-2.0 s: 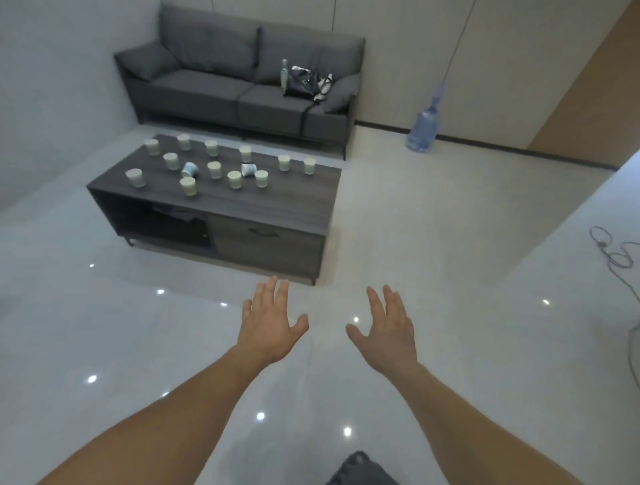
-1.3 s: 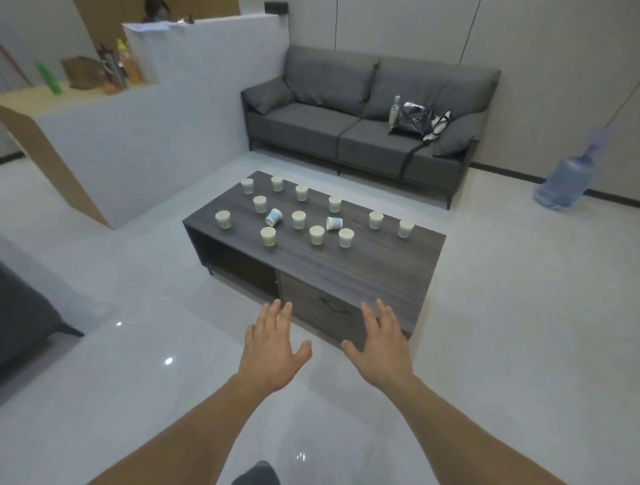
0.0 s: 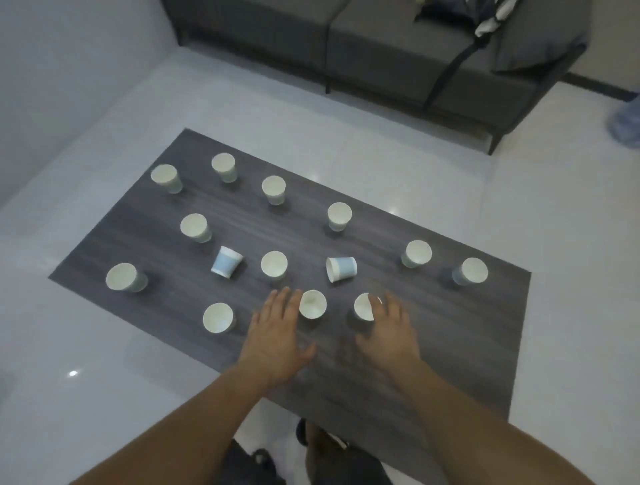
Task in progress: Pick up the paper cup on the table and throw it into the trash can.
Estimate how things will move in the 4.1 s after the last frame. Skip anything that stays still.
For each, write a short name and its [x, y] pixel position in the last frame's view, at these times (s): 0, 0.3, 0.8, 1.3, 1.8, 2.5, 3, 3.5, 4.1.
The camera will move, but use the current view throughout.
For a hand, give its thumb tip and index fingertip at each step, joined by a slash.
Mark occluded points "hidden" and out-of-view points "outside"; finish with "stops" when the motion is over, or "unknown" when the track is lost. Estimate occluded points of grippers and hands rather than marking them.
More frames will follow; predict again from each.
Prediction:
white and blue paper cup: [365, 308] [365, 308] [305, 343] [257, 350] [242, 312] [294, 295] outside hidden hidden
white and blue paper cup: [313, 305] [313, 305] [313, 305] [311, 312] [305, 318] [351, 370] outside hidden hidden
left hand: [317, 340]/[298, 284] [321, 333]/[307, 294] [304, 363]/[296, 323] [270, 360]/[252, 326] [254, 328]/[239, 294] [283, 325]/[302, 255] outside unknown
right hand: [357, 332]/[373, 293] [357, 321]/[365, 291] [290, 345]/[307, 319] [303, 328]/[303, 297] [299, 327]/[308, 293] [335, 381]/[375, 344] outside unknown

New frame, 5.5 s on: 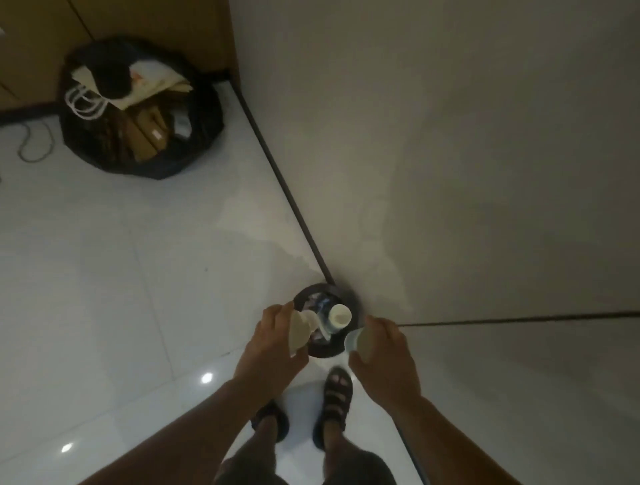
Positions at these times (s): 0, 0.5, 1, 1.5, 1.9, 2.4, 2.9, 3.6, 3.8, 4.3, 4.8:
white and blue paper cup: [300, 331] [318, 321] [310, 329] [310, 329] [310, 329] [310, 329] hidden hidden hidden hidden hidden
white and blue paper cup: [357, 342] [340, 315] [335, 325] [335, 325] [335, 325] [335, 325] hidden hidden hidden hidden hidden
left hand: [312, 351]/[294, 305] [323, 331]/[314, 303] [321, 338]/[309, 307] [295, 318]/[272, 288] [215, 355]/[161, 321] outside unknown
right hand: [348, 352]/[365, 318] [335, 318]/[345, 297] [329, 341]/[338, 306] [312, 324]/[324, 282] [260, 367]/[259, 298] [206, 479]/[150, 402] outside unknown

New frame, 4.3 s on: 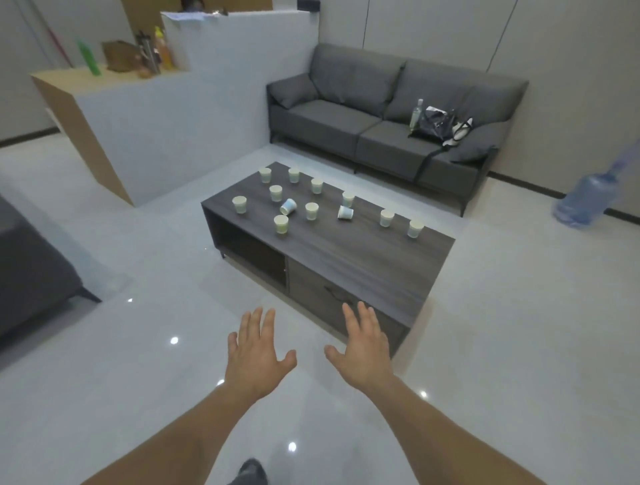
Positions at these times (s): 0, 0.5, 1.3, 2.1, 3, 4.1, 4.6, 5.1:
white and green paper cup: [281, 224] [281, 224] [281, 224] [282, 222] [311, 222] [323, 204] [381, 305] outside
white and blue paper cup: [345, 213] [345, 213] [345, 213] [345, 213] [338, 220] [328, 220] [367, 340] outside
left hand: [294, 346]/[267, 306] [260, 243]/[242, 215] [268, 206]/[257, 191] [272, 219]/[275, 208] [310, 218]/[312, 210] [313, 197]/[331, 187] [361, 295]/[398, 286] outside
right hand: [327, 342]/[348, 301] [283, 240]/[301, 213] [276, 203]/[287, 190] [277, 214]/[291, 215] [337, 224]/[339, 215] [319, 216]/[342, 216] [359, 327]/[393, 346] outside

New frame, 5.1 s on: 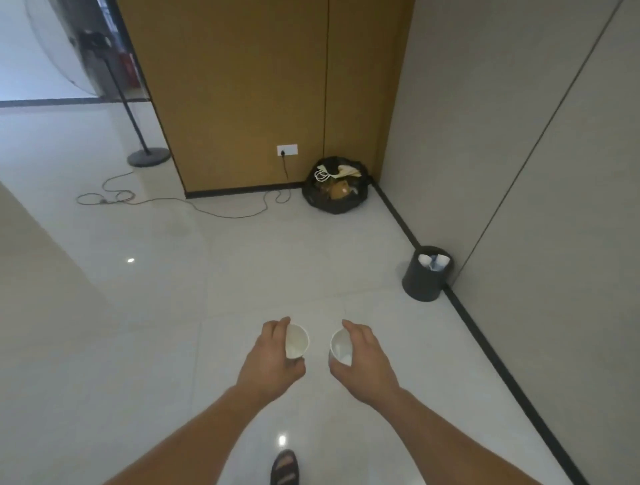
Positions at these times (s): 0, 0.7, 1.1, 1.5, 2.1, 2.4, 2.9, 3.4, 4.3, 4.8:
white and green paper cup: [296, 341] [402, 231] [438, 207] [444, 204] [434, 253] [432, 272] [429, 277] [429, 277] hidden hidden
white and blue paper cup: [341, 347] [427, 240] [470, 208] [472, 198] [449, 240] [443, 255] [443, 258] hidden hidden hidden
left hand: [305, 358]/[287, 316] [408, 233]/[404, 209] [447, 203]/[441, 186] [453, 194]/[448, 181] [440, 241]/[435, 231] [436, 260]/[432, 250] [437, 262]/[429, 246] [420, 221]/[408, 208] [416, 195]/[393, 186] [398, 252]/[377, 256]
right hand: [329, 357]/[344, 320] [418, 240]/[434, 224] [463, 209]/[474, 195] [466, 198]/[475, 189] [446, 240]/[451, 234] [438, 256]/[443, 249] [439, 265]/[445, 251] [430, 223]/[435, 213] [422, 188]/[411, 176] [393, 224]/[370, 209]

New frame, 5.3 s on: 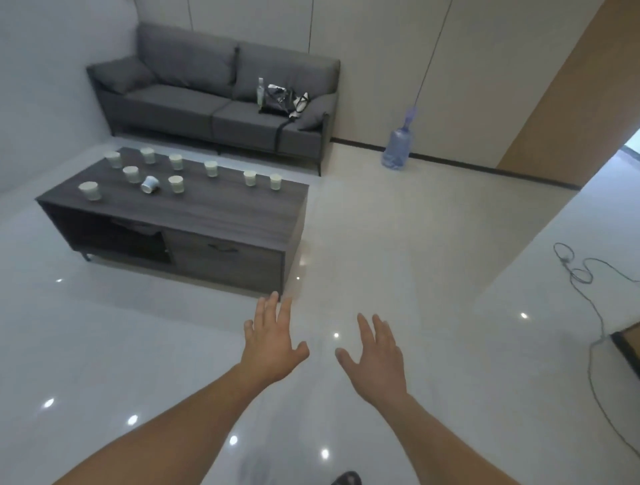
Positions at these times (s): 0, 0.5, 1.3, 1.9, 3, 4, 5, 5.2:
white and blue paper cup: [275, 181] [275, 181] [275, 181] [275, 181] [270, 181] [271, 189] [395, 238] [409, 265]
white and blue paper cup: [250, 178] [250, 178] [250, 178] [250, 178] [250, 178] [261, 186] [368, 230] [373, 254]
left hand: [307, 340]/[285, 295] [302, 245]/[282, 212] [329, 183]/[312, 162] [310, 160]/[288, 147] [279, 178]/[259, 177] [276, 184]/[264, 191] [387, 233]/[408, 250] [400, 260]/[428, 278]
right hand: [340, 345]/[364, 312] [324, 238]/[337, 219] [350, 181]/[359, 172] [320, 152]/[320, 144] [271, 181]/[263, 178] [264, 186]/[252, 186] [373, 231]/[364, 239] [379, 254]/[373, 267]

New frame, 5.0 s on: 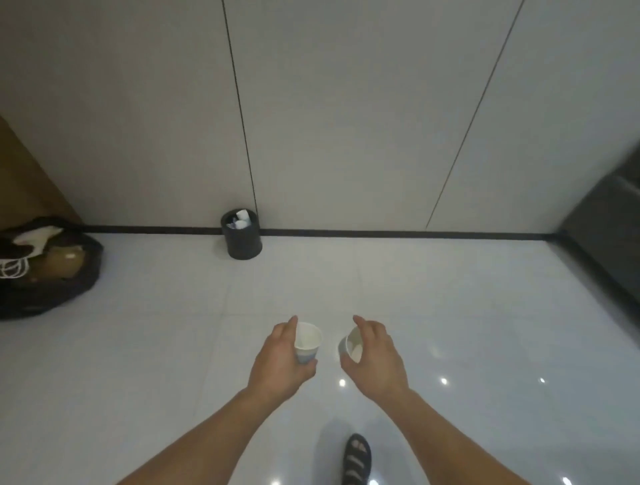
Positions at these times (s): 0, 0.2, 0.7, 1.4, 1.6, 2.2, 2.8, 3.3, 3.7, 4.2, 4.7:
white and blue paper cup: [306, 342] [295, 292] [266, 216] [242, 162] [239, 152] [222, 171] [236, 212] [232, 216] [232, 216] [232, 216] hidden
white and blue paper cup: [351, 345] [340, 293] [300, 220] [266, 168] [262, 159] [238, 175] [237, 212] [242, 224] [242, 224] [242, 224] hidden
left hand: [317, 358]/[292, 314] [303, 304]/[279, 270] [275, 227]/[253, 204] [249, 170]/[234, 156] [247, 160]/[231, 148] [230, 177]/[216, 171] [243, 217]/[231, 214] [243, 223]/[226, 219] [239, 215]/[222, 213] [221, 171]/[202, 171] [238, 130]/[226, 122]
right hand: [341, 351]/[355, 315] [333, 295]/[342, 266] [293, 219]/[298, 198] [258, 162]/[262, 150] [256, 153]/[256, 141] [231, 167]/[229, 161] [231, 206]/[226, 200] [240, 221]/[231, 212] [241, 216]/[231, 207] [224, 176]/[219, 168] [246, 137]/[251, 124]

